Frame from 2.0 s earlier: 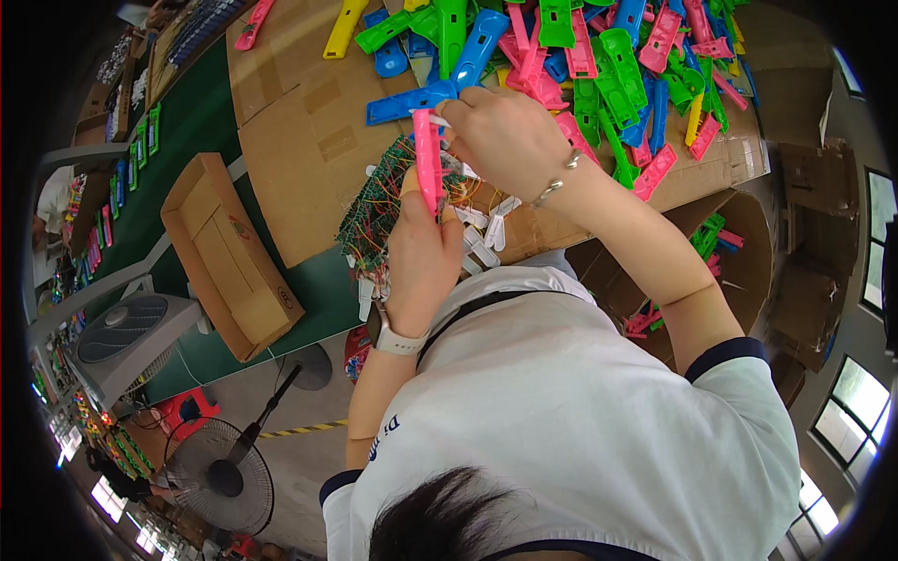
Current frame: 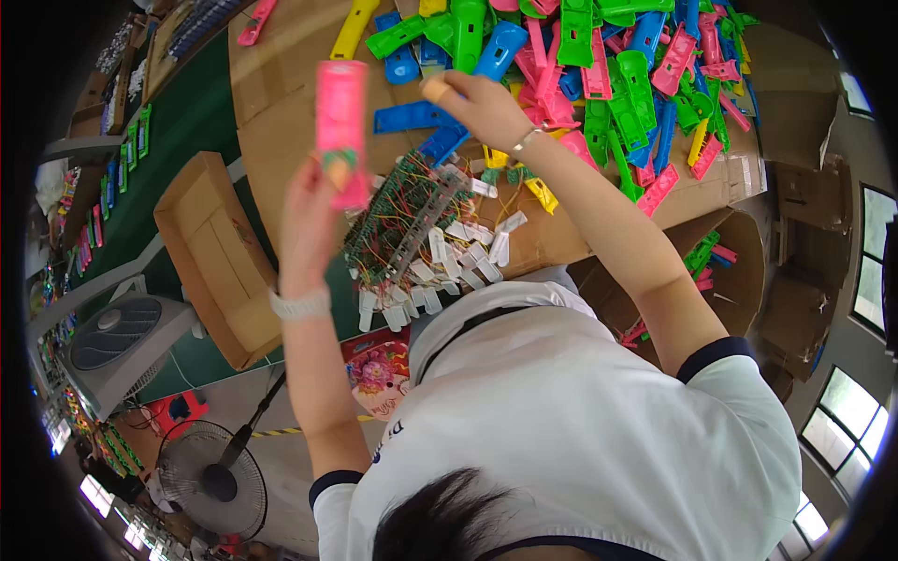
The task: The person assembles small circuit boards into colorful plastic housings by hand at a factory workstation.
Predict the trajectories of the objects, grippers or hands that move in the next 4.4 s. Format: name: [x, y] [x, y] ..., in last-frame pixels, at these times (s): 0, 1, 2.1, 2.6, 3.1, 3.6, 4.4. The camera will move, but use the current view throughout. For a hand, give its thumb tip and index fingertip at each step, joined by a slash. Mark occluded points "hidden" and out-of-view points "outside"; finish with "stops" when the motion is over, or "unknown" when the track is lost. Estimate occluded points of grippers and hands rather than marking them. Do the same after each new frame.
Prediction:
pink plastic housing: [341, 129] [291, 50] stops
blue plastic housing: [411, 116] [407, 187] [441, 159] [443, 153] [448, 157] [426, 159] [420, 165]
green circuit board strip: hidden hidden [485, 232] [487, 222] [485, 222] [479, 214] [464, 213]
small wired circuit board: hidden hidden [443, 231] [441, 225] [444, 226] [433, 224] [420, 226]
left hand: [354, 172]/[356, 154] [433, 198]/[439, 182] [385, 190]/[443, 163] [448, 227]/[441, 171] [450, 227]/[442, 176] [443, 223]/[433, 183] [433, 217]/[422, 192]
right hand: [427, 105]/[428, 98] [528, 188]/[528, 169] [488, 243]/[485, 219] [493, 234]/[493, 211] [485, 234]/[489, 200] [474, 229]/[482, 202] [453, 227]/[460, 205]

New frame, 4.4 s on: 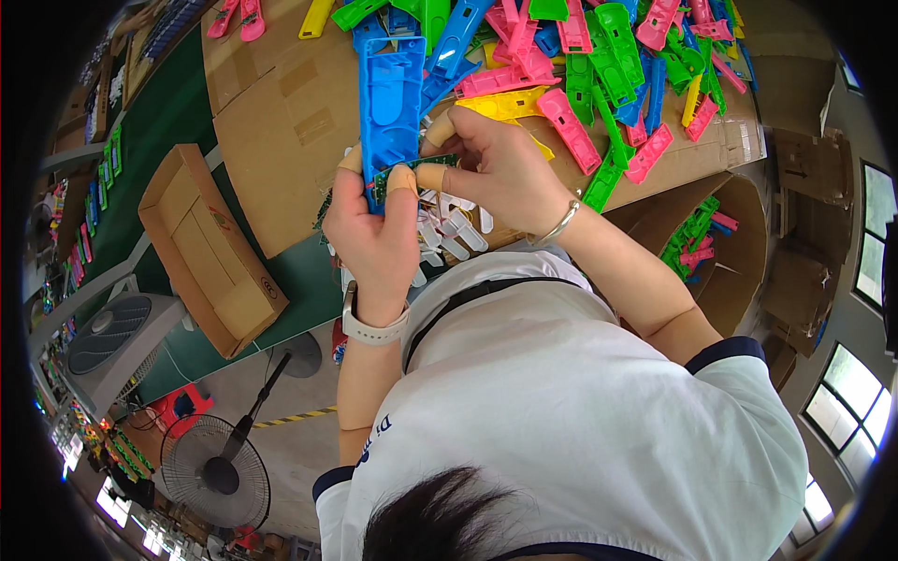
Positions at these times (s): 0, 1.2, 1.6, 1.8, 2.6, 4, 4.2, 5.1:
blue plastic housing: [391, 119] [334, 107] [403, 130] [409, 140] [427, 148] [460, 158] [471, 161] [457, 154]
small wired circuit board: [386, 181] [351, 129] [409, 173] [415, 182] [434, 194] [459, 204] [473, 206] [432, 200]
white wired plastic piece: hidden [487, 127] [456, 59] [430, 99] [438, 77] [465, 91] [473, 89] hidden
left hand: [401, 171]/[387, 144] [337, 130]/[339, 107] [405, 174]/[401, 134] [411, 188]/[398, 140] [426, 195]/[417, 150] [449, 208]/[446, 157] [465, 210]/[457, 159] [420, 199]/[431, 165]
right hand: [423, 180]/[431, 156] [463, 150]/[468, 109] [463, 71]/[451, 46] [437, 80]/[416, 56] [445, 100]/[439, 64] [486, 92]/[454, 68] [482, 98]/[457, 76] [502, 89]/[474, 109]

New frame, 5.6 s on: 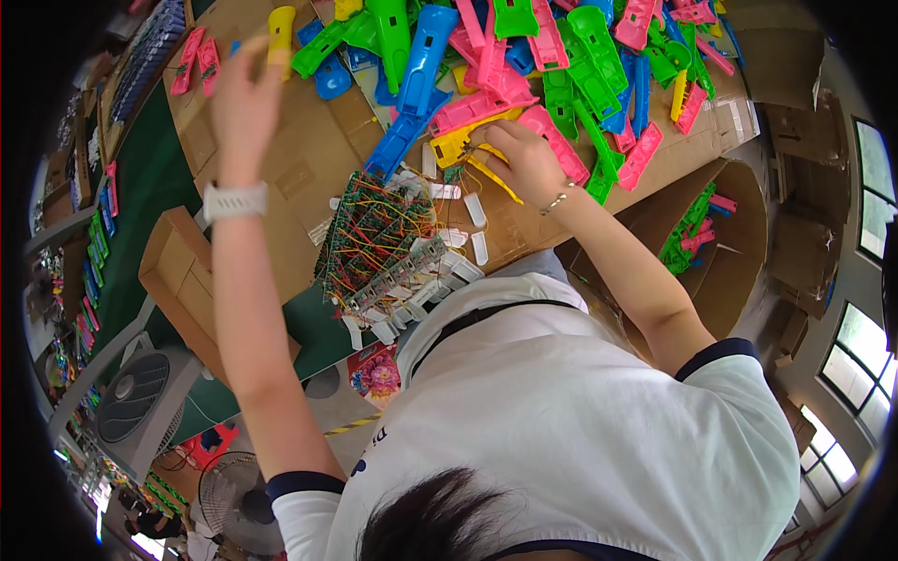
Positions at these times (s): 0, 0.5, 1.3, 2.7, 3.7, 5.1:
blue plastic housing: [308, 134] [231, 92] stops
yellow plastic housing: [467, 139] [467, 139] [456, 151] [366, 211] [393, 221] [367, 229]
small wired circuit board: hidden [486, 210] [531, 179] [402, 235] [417, 240] [411, 232]
left hand: [288, 66]/[273, 55] [475, 215]/[465, 208] [417, 158]/[425, 167] [398, 249]/[369, 179] [405, 254]/[392, 198] [390, 241]/[392, 191]
right hand: [476, 159]/[476, 148] [498, 218]/[499, 200] [541, 181]/[535, 171] [433, 234]/[435, 212] [447, 243]/[456, 212] [446, 245]/[440, 215]

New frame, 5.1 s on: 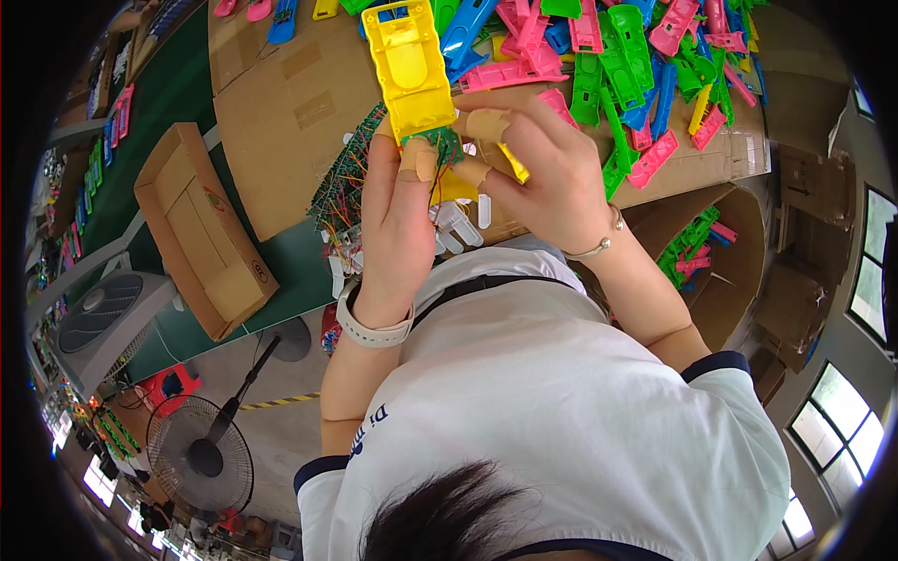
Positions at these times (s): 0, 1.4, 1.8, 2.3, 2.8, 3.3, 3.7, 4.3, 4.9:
yellow plastic housing: [414, 87] [336, 103] [372, 116] [382, 107] [405, 127] [417, 128] [427, 137] [444, 147] [444, 160]
small wired circuit board: [438, 144] [357, 113] [385, 133] [398, 148] [415, 175] [424, 179] [432, 188] [450, 201] [428, 215]
white wired plastic piece: hidden [440, 222] [516, 10] [453, 50] [416, 79] [429, 78] [425, 74] [438, 81] hidden
left hand: [415, 145]/[427, 107] [334, 116]/[358, 90] [379, 138]/[389, 107] [415, 145]/[402, 118] [431, 175]/[405, 140] [439, 179]/[421, 141] [446, 190]/[420, 147] [465, 202]/[450, 162] [437, 215]/[443, 185]
right hand: [469, 167]/[472, 131] [438, 228]/[426, 181] [502, 72]/[478, 38] [463, 90]/[445, 69] [454, 70]/[417, 58] [478, 67]/[440, 71] [468, 62]/[442, 64] [463, 74]/[422, 67] [478, 103]/[438, 116]

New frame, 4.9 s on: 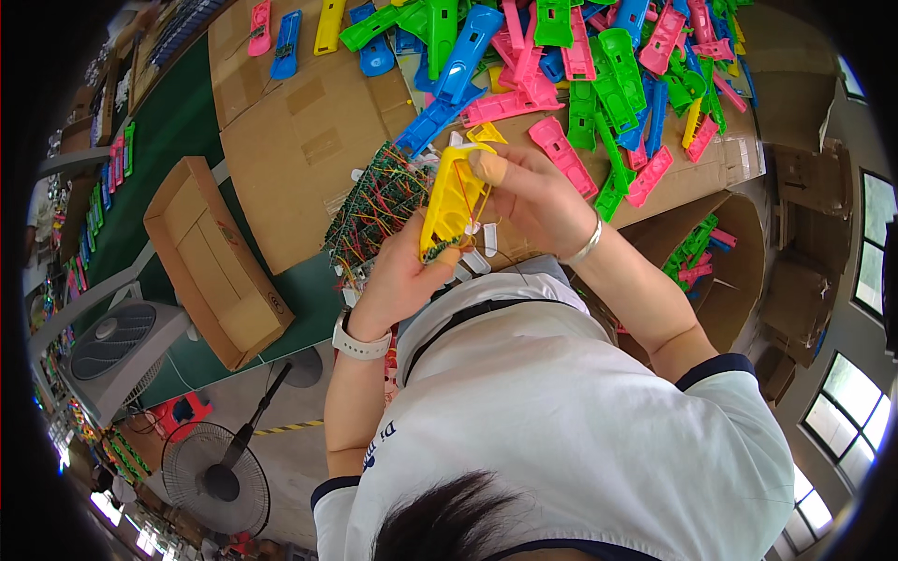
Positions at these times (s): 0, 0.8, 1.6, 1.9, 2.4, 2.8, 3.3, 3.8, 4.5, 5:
yellow plastic housing: [453, 199] hidden hidden hidden hidden hidden hidden hidden hidden [323, 36]
blue plastic housing: [435, 121] [434, 82] [311, 289] [346, 241] [349, 187] [358, 186] [365, 182] [364, 190] [358, 159] [293, 176]
green circuit board strip: hidden hidden [392, 266] [427, 253] [425, 273] [420, 237] [418, 235] [417, 241] [416, 201] [467, 152]
small wired circuit board: hidden hidden hidden hidden [384, 296] [373, 254] [369, 256] [369, 261] [333, 210] [313, 182]
left hand: [448, 249]/[452, 220] [311, 52]/[306, 25] [342, 304]/[315, 269] [390, 276]/[360, 243] [319, 221]/[352, 186] [348, 254]/[357, 190] [371, 257]/[351, 197] [367, 262]/[349, 207] [364, 205]/[337, 180] [291, 195]/[300, 159]
right hand: [485, 148]/[445, 158] [443, 114]/[440, 100] [406, 273]/[389, 255] [441, 266]/[422, 247] [438, 291]/[432, 260] [425, 258]/[430, 224] [421, 255]/[426, 220] [417, 263]/[422, 229] [402, 212]/[415, 188] [415, 253]/[399, 212]

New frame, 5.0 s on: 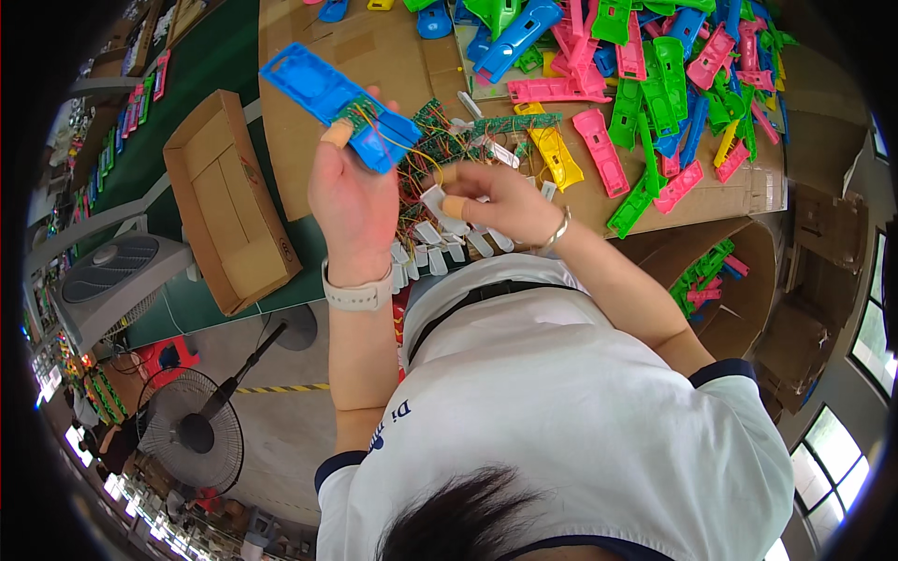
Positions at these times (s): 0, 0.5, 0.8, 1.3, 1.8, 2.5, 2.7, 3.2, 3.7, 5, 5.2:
blue plastic housing: [340, 107] [392, 112] [421, 124] [453, 151] [475, 156] [502, 167] [503, 164] [481, 207] [474, 195] hidden hidden
blue plastic housing: [516, 39] [516, 39] [516, 39] [516, 39] [516, 39] [516, 39] [516, 39] [516, 39] [516, 39] [390, 120] [377, 128]
green circuit board strip: [516, 123] [516, 123] [516, 123] [516, 123] [516, 123] [516, 123] [516, 123] [516, 123] [516, 123] [516, 123] [484, 133]
small wired circuit board: [359, 115] [402, 143] [429, 175] [451, 200] [477, 206] [504, 212] [498, 209] [453, 253] [444, 236] hidden hidden
white wired plastic piece: [443, 209] [466, 38] [457, 117] [466, 98] [486, 101] [478, 97] hidden hidden hidden hidden hidden
left hand: [335, 122]/[349, 92] [401, 146]/[405, 114] [432, 183]/[426, 141] [453, 202]/[451, 158] [483, 209]/[483, 173] [506, 219]/[511, 183] [500, 218]/[507, 180] [454, 256]/[466, 221] [453, 242]/[464, 212] [418, 140]/[427, 130] [407, 158]/[410, 145]
right hand: [447, 208]/[436, 166] [499, 70]/[464, 39] [458, 94]/[449, 78] [477, 101]/[469, 102] [501, 86]/[475, 69] [502, 81]/[473, 87] [514, 82]/[483, 98] [507, 152]/[482, 173] [506, 133]/[485, 168] [490, 113]/[491, 90] [501, 132]/[505, 116]

